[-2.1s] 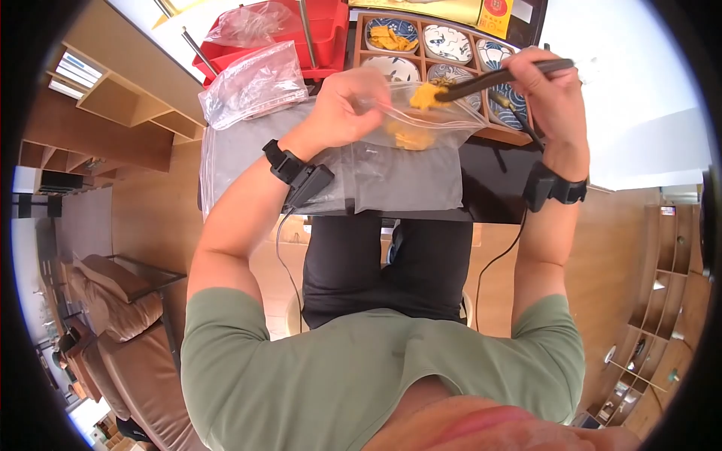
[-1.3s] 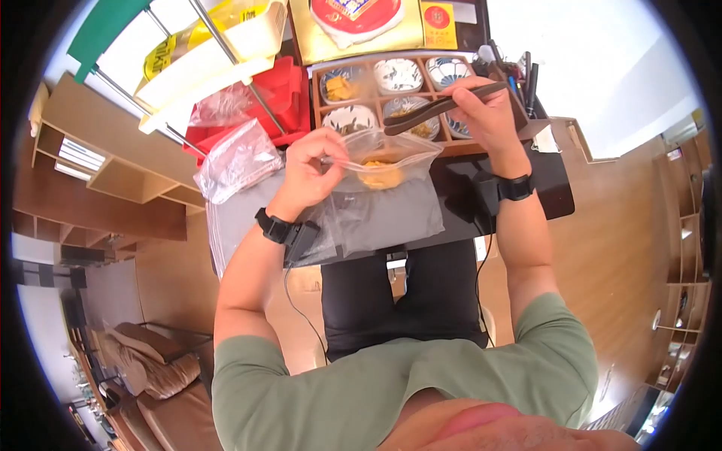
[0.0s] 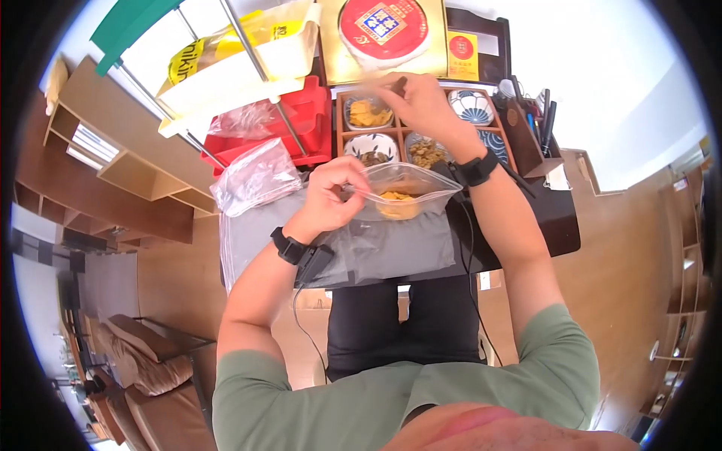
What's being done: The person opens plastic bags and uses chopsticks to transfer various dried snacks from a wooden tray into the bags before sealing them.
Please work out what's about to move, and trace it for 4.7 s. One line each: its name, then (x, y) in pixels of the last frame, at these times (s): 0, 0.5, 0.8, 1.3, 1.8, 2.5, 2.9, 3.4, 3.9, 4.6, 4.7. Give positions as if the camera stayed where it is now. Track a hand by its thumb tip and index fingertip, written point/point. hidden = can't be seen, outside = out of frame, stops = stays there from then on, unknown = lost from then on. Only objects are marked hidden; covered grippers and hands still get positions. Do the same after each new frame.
dark wooden tongs: (394, 90) (392, 94) (398, 91) (394, 99) (392, 101) (411, 80) (448, 138) (409, 90) (395, 98) (388, 104) (389, 105)
yellow dried fruit slice: hidden hidden hidden hidden hidden (378, 103) (403, 175) hidden hidden hidden hidden
right hand: (378, 94)/(379, 89) (379, 94)/(383, 92) (380, 93)/(382, 89) (379, 106)/(381, 101) (376, 107)/(377, 100) (404, 74)/(398, 64) (454, 119)/(440, 104) (407, 86)/(408, 81) (387, 104)/(387, 95) (382, 109)/(380, 101) (382, 110)/(380, 103)

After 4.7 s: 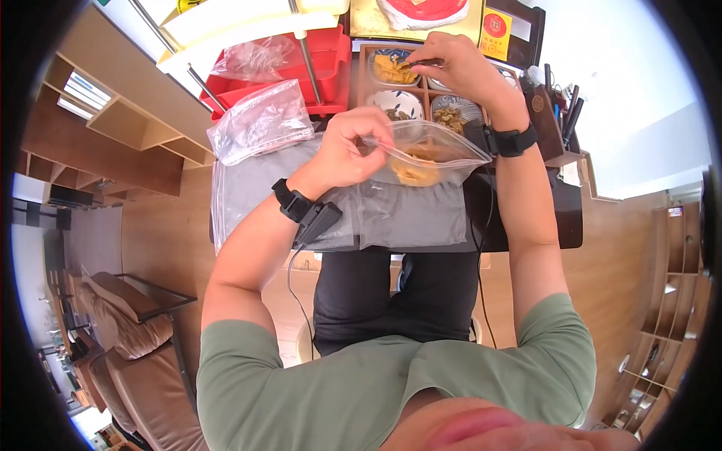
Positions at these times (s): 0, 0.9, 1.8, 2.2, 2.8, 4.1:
dark wooden tongs: (424, 63) (420, 61) (428, 59) (439, 51) (473, 119) (441, 63)
right hand: (417, 67)/(414, 60) (412, 65)/(417, 58) (418, 63)/(418, 54) (433, 52)/(434, 47) (474, 128)/(470, 110) (440, 68)/(433, 57)

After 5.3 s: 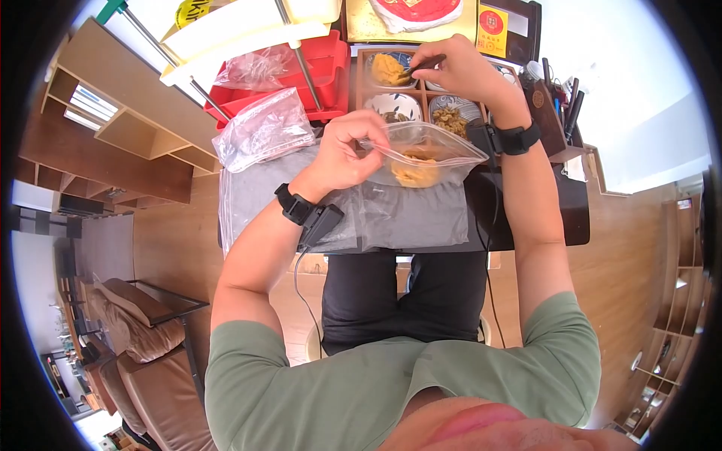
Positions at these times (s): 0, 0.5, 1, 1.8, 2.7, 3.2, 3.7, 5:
dark wooden tongs: (424, 65) (430, 59) (476, 59) (456, 48) (421, 65) (425, 63) (493, 80) (414, 64)
right hand: (418, 73)/(415, 65) (426, 64)/(424, 56) (465, 64)/(461, 48) (451, 64)/(448, 53) (414, 70)/(410, 62) (416, 67)/(415, 64) (481, 88)/(475, 72) (402, 68)/(406, 60)

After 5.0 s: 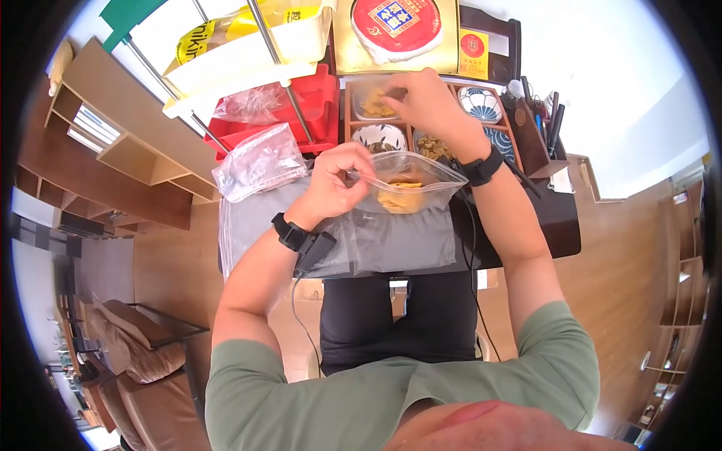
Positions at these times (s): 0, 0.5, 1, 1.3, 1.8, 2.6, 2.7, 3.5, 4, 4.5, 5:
dark wooden tongs: (396, 96) (404, 88) (421, 84) (435, 82) (464, 79) (442, 137) (442, 136) (452, 137) (441, 83) (415, 78) (401, 97)
right hand: (385, 100)/(388, 92) (395, 91)/(396, 86) (395, 91)/(399, 87) (398, 84)/(400, 82) (455, 83)/(456, 78) (439, 149)/(437, 139) (439, 148)/(437, 138) (446, 149)/(446, 140) (437, 90)/(432, 81) (402, 85)/(405, 78) (393, 108)/(388, 97)

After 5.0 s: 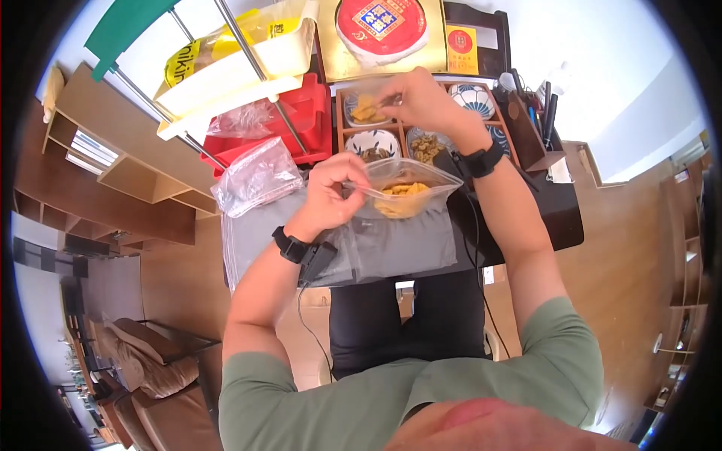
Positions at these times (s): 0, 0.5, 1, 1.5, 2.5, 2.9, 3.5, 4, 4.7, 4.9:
dark wooden tongs: (390, 101) (387, 98) (385, 97) (389, 90) (392, 86) (389, 88) (415, 69) (414, 106) (397, 92) (393, 93)
yellow dried fruit slice: hidden hidden hidden hidden (376, 114) (377, 114) (371, 97) hidden hidden hidden
right hand: (383, 113)/(377, 102) (377, 106)/(373, 95) (375, 104)/(373, 93) (377, 96)/(378, 86) (382, 85)/(394, 82) (381, 86)/(389, 80) (419, 55)/(419, 54) (415, 100)/(415, 96) (390, 98)/(388, 91) (388, 102)/(389, 94)

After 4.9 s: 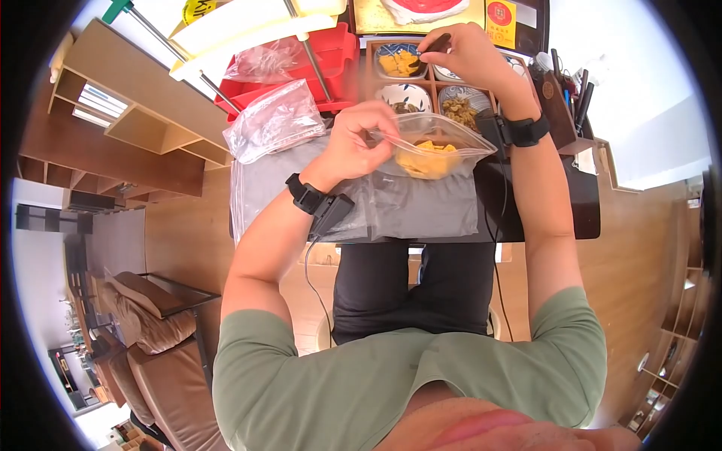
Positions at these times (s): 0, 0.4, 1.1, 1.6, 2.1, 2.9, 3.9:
dark wooden tongs: (432, 48) (433, 49) (429, 50) (473, 44) (451, 32) (427, 48) (439, 36)
right hand: (426, 56)/(427, 48) (424, 53)/(423, 46) (420, 49)/(423, 43) (470, 44)/(470, 39) (448, 29)/(451, 25) (419, 53)/(420, 44) (437, 38)/(436, 30)

